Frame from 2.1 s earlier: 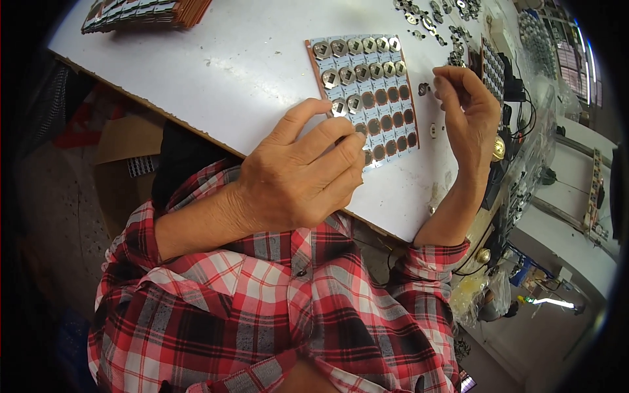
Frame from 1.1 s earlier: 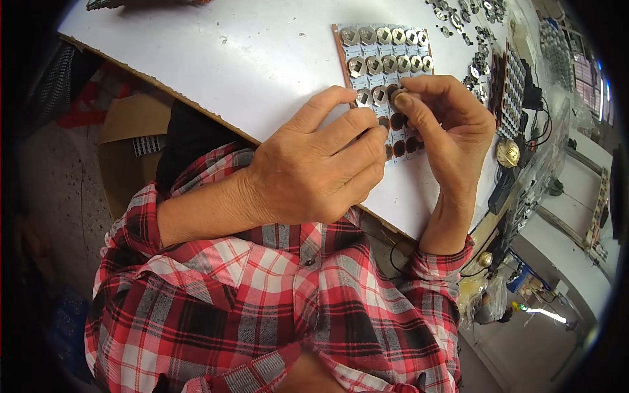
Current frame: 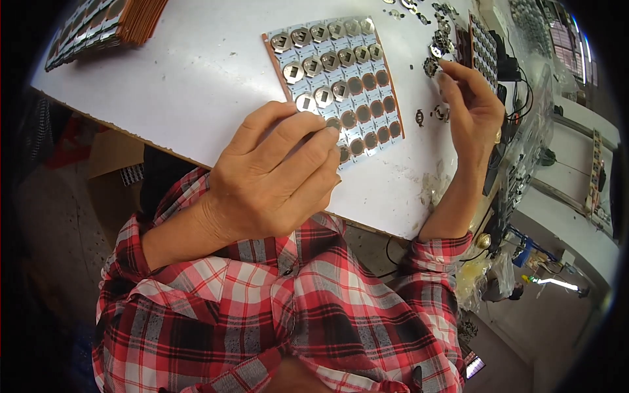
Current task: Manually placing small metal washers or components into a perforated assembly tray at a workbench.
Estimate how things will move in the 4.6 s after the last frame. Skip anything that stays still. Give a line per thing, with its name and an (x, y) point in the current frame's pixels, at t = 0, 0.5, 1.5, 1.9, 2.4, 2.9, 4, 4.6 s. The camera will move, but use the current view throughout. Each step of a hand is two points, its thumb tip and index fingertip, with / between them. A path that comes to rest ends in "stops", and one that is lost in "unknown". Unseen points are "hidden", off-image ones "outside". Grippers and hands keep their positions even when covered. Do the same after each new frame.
round metal battery clip: (430, 67) (441, 74) (384, 92) (375, 89) (367, 85) (363, 86) stops
round metal battery clip: hidden hidden hidden hidden hidden hidden (425, 57) (384, 83)
right hand: (444, 75)/(445, 63) (451, 79)/(443, 63) (391, 91)/(388, 68) (381, 86)/(377, 65) (372, 85)/(371, 65) (369, 89)/(370, 71) (430, 60)/(427, 50) (391, 84)/(386, 71)

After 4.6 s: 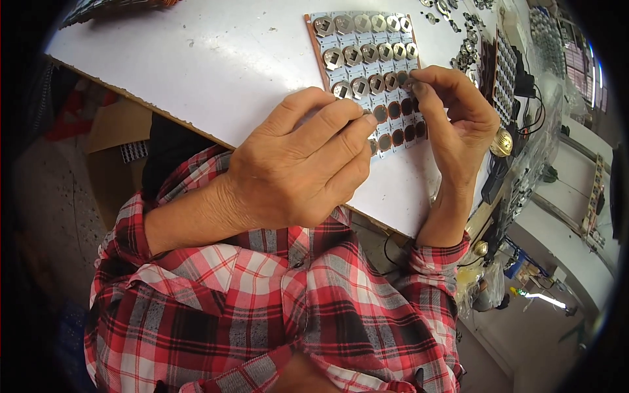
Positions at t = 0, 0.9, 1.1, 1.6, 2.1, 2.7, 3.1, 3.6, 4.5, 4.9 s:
round metal battery clip: (412, 84) (404, 79) (406, 81) (397, 81) stops
round metal battery clip: (442, 120) (442, 120) (442, 120) (442, 120) (435, 118) (429, 109) (429, 105) (432, 95) (422, 88) (417, 84)
left hand: (343, 166)/(356, 143) (349, 166)/(360, 142) (350, 166)/(366, 142) (345, 161)/(344, 139) (352, 164)/(350, 139) (353, 165)/(353, 140) (351, 163)/(351, 139) (347, 164)/(355, 138) (330, 162)/(347, 138) (323, 158)/(345, 133)
right hand: (418, 86)/(416, 72) (413, 83)/(408, 71) (413, 87)/(408, 73) (456, 125)/(457, 113) (437, 114)/(438, 110) (432, 114)/(435, 105) (436, 108)/(434, 101) (434, 97)/(430, 86) (401, 89)/(403, 77) (396, 73)/(410, 62)

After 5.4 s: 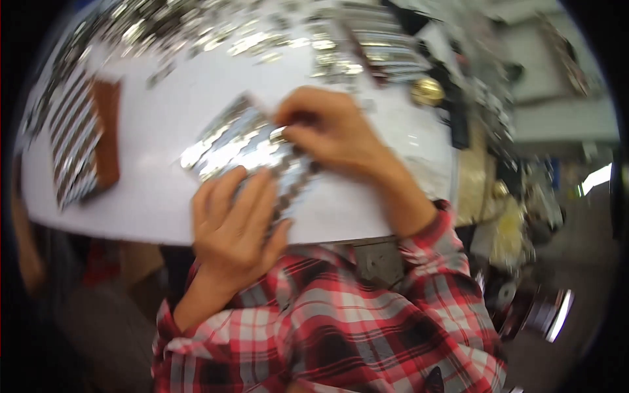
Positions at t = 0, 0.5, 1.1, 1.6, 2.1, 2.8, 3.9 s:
round metal battery clip: (279, 134) (285, 132) (282, 133) (269, 117) stops
round metal battery clip: hidden hidden hidden hidden (356, 107) (268, 173) (259, 184)
left hand: (283, 217)/(272, 181) (293, 219)/(280, 183) (295, 218)/(282, 182) (289, 217)/(277, 181) (288, 208)/(274, 166) (273, 208)/(242, 145) (248, 191)/(247, 143)
right hand: (291, 131)/(285, 119) (304, 132)/(297, 118) (312, 125)/(299, 119) (386, 88)/(387, 86) (360, 101)/(355, 90) (276, 166)/(267, 154) (298, 139)/(290, 131)

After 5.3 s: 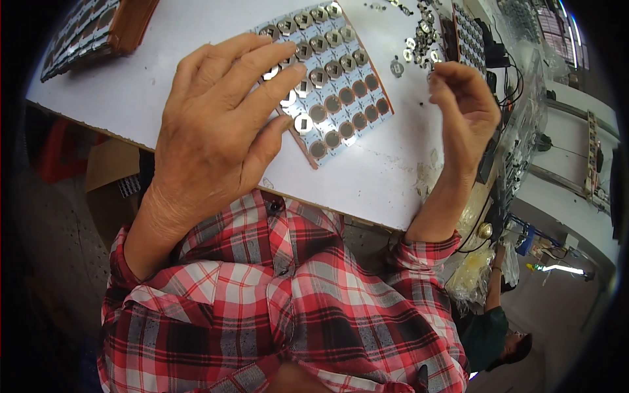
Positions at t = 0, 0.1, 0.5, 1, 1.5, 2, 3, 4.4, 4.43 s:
round metal battery clip: (397, 68) (397, 68) (404, 82) (324, 114) (319, 113) (304, 107) stops
round metal battery clip: hidden hidden hidden hidden hidden (408, 62) (334, 108) (319, 98) (319, 98)
left hand: (262, 116)/(299, 68) (264, 119)/(300, 71) (275, 119)/(306, 70) (275, 123)/(306, 65) (274, 128)/(301, 63) unknown
right hand: (436, 79)/(439, 63) (418, 77)/(419, 64) (402, 82)/(400, 64) (337, 115)/(333, 99) (340, 118)/(331, 105) (417, 63)/(411, 49) (352, 100)/(347, 88) (386, 37)/(387, 34) (388, 36)/(390, 34)

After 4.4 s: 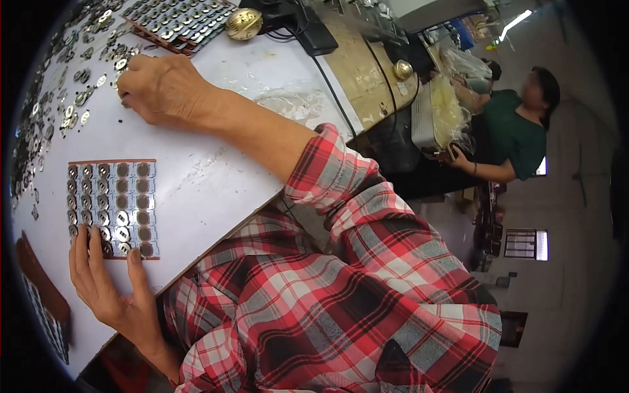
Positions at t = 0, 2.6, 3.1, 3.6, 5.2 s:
round metal battery clip: hidden (126, 182) (126, 199) (122, 197) (125, 203)
left hand: (123, 254)/(93, 227) (147, 248)/(113, 220) unknown
right hand: (131, 97)/(130, 94) (139, 161)/(130, 157) (138, 175)/(127, 172) (135, 177)/(126, 176) (141, 183)/(133, 180)

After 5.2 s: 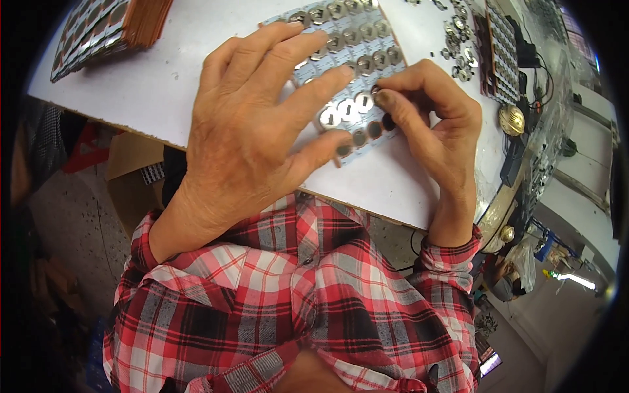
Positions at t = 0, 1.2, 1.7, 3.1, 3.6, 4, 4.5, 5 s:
round metal battery clip: hidden (413, 88) (388, 93) stops
round metal battery clip: hidden hidden hidden (452, 55) (443, 58) (441, 69) (422, 84) (408, 91)
right hand: (385, 97)/(385, 87) (423, 81)/(412, 75) (405, 94)/(394, 84) (454, 63)/(452, 51) (441, 71)/(444, 57) (447, 72)/(442, 72) (429, 83)/(421, 62) (412, 96)/(405, 71)

